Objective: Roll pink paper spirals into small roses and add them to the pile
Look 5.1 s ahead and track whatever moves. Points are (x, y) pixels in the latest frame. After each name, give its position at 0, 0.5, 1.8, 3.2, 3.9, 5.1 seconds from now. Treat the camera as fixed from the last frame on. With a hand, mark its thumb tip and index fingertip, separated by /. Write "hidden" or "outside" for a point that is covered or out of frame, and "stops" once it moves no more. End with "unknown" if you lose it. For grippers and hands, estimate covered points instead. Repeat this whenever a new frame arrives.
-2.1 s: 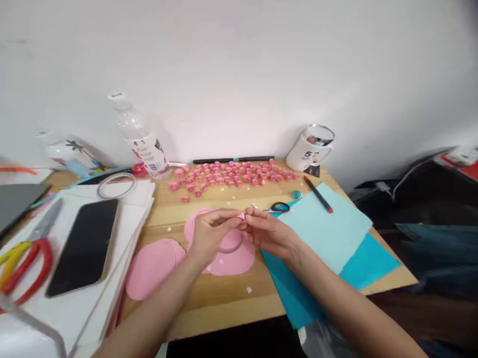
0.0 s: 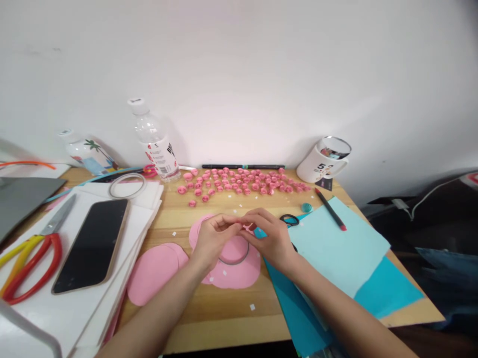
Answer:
thin white tape roll: (233, 249) (233, 249) (233, 249) (233, 246) (220, 214) (217, 227)
left hand: (263, 224)/(262, 221) (267, 226)/(268, 222) (265, 221)/(265, 209) (252, 225)/(255, 219) (223, 210)/(229, 201) (225, 216)/(236, 210)
right hand: (262, 227)/(258, 222) (265, 230)/(255, 220) (271, 221)/(265, 220) (267, 224)/(266, 228) (259, 242)/(255, 225) (273, 222)/(273, 222)

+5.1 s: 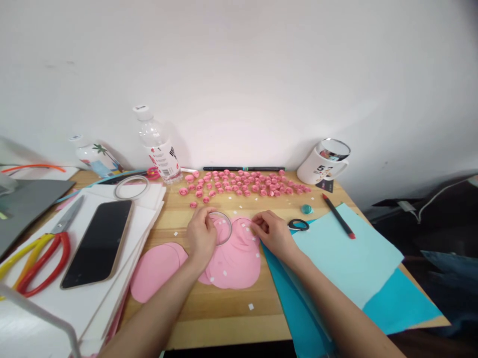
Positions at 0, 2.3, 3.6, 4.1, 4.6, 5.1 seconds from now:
thin white tape roll: (218, 228) hidden (206, 222) stops
pink paper spiral: (243, 232) (243, 232) (243, 232) (243, 232) (241, 227) (239, 222)
light blue paper sheet: (344, 259) (344, 259) (334, 261) (333, 253) (339, 275) (347, 279)
teal paper sheets: (349, 290) (349, 290) (349, 290) (330, 281) (333, 278) (340, 277)
right hand: (273, 223)/(273, 223) (327, 221)/(321, 217) (364, 321)/(339, 266) (361, 310)/(337, 290) (346, 322)/(327, 296) (268, 227)/(262, 207)

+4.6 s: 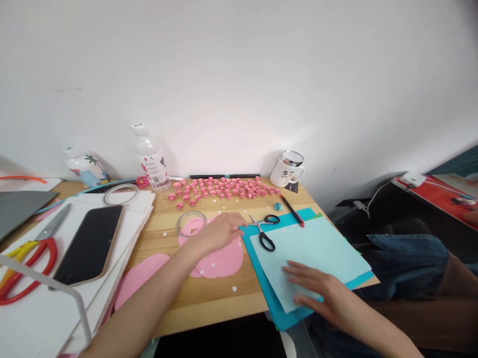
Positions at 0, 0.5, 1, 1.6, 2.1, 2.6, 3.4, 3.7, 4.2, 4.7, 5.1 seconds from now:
pink paper spiral: (225, 225) (226, 222) (227, 226) (225, 212) (226, 218) (225, 220) (224, 224) stops
right hand: (314, 292)/(300, 275) (251, 225)/(245, 209) (248, 218)/(252, 218) (248, 213)/(248, 205) (250, 205)/(250, 209) (245, 211)/(247, 213) (247, 213)/(244, 211) (246, 216)/(245, 212) (246, 214)/(244, 211) stops

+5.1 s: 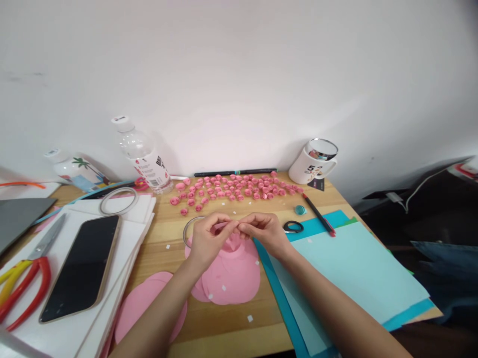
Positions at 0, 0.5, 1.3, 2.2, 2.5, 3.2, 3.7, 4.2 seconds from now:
left hand: (254, 221)/(253, 224) (257, 222)/(259, 223) (256, 222)/(255, 222) (258, 223)/(261, 230) (261, 226)/(262, 237) (267, 244)/(260, 257) (263, 230)/(255, 244) (257, 221)/(253, 239)
right hand: (258, 226)/(259, 227) (259, 226)/(261, 225) (262, 223)/(261, 212) (261, 228)/(264, 215) (260, 237)/(263, 219) (256, 266)/(252, 225) (253, 240)/(253, 225) (259, 227)/(254, 225)

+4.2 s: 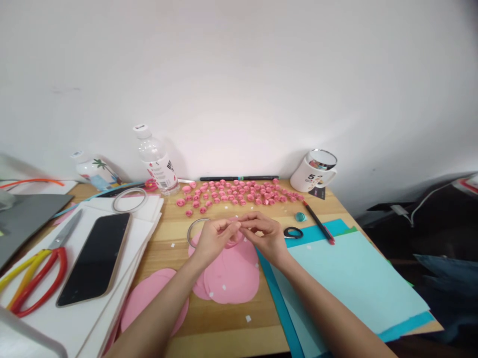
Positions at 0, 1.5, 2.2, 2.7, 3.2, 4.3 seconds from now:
left hand: (259, 222)/(255, 239) (98, 240)/(78, 245) (98, 282)/(107, 302) (115, 275)/(113, 296) (151, 265)/(146, 297) (259, 223)/(263, 225)
right hand: (261, 228)/(256, 227) (263, 225)/(268, 227) (265, 225)/(269, 228) (264, 226)/(267, 228) (266, 224)/(269, 227) (266, 219)/(270, 219)

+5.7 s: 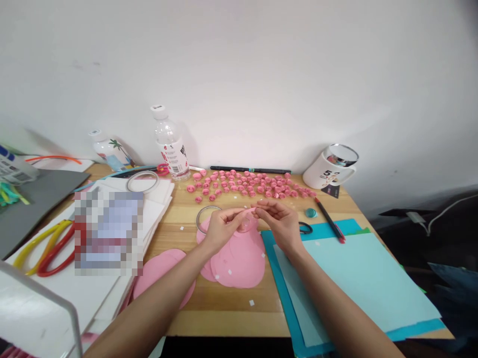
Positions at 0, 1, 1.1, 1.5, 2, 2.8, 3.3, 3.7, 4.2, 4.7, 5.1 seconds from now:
left hand: (269, 212)/(273, 210) (269, 209)/(274, 210) (269, 210)/(275, 210) (269, 211)/(274, 210) (266, 210)/(272, 210) (273, 225)/(271, 204) (273, 225)/(271, 204) (275, 227)/(274, 205) (272, 214)/(273, 217) (266, 210)/(269, 227) (269, 212)/(269, 230)

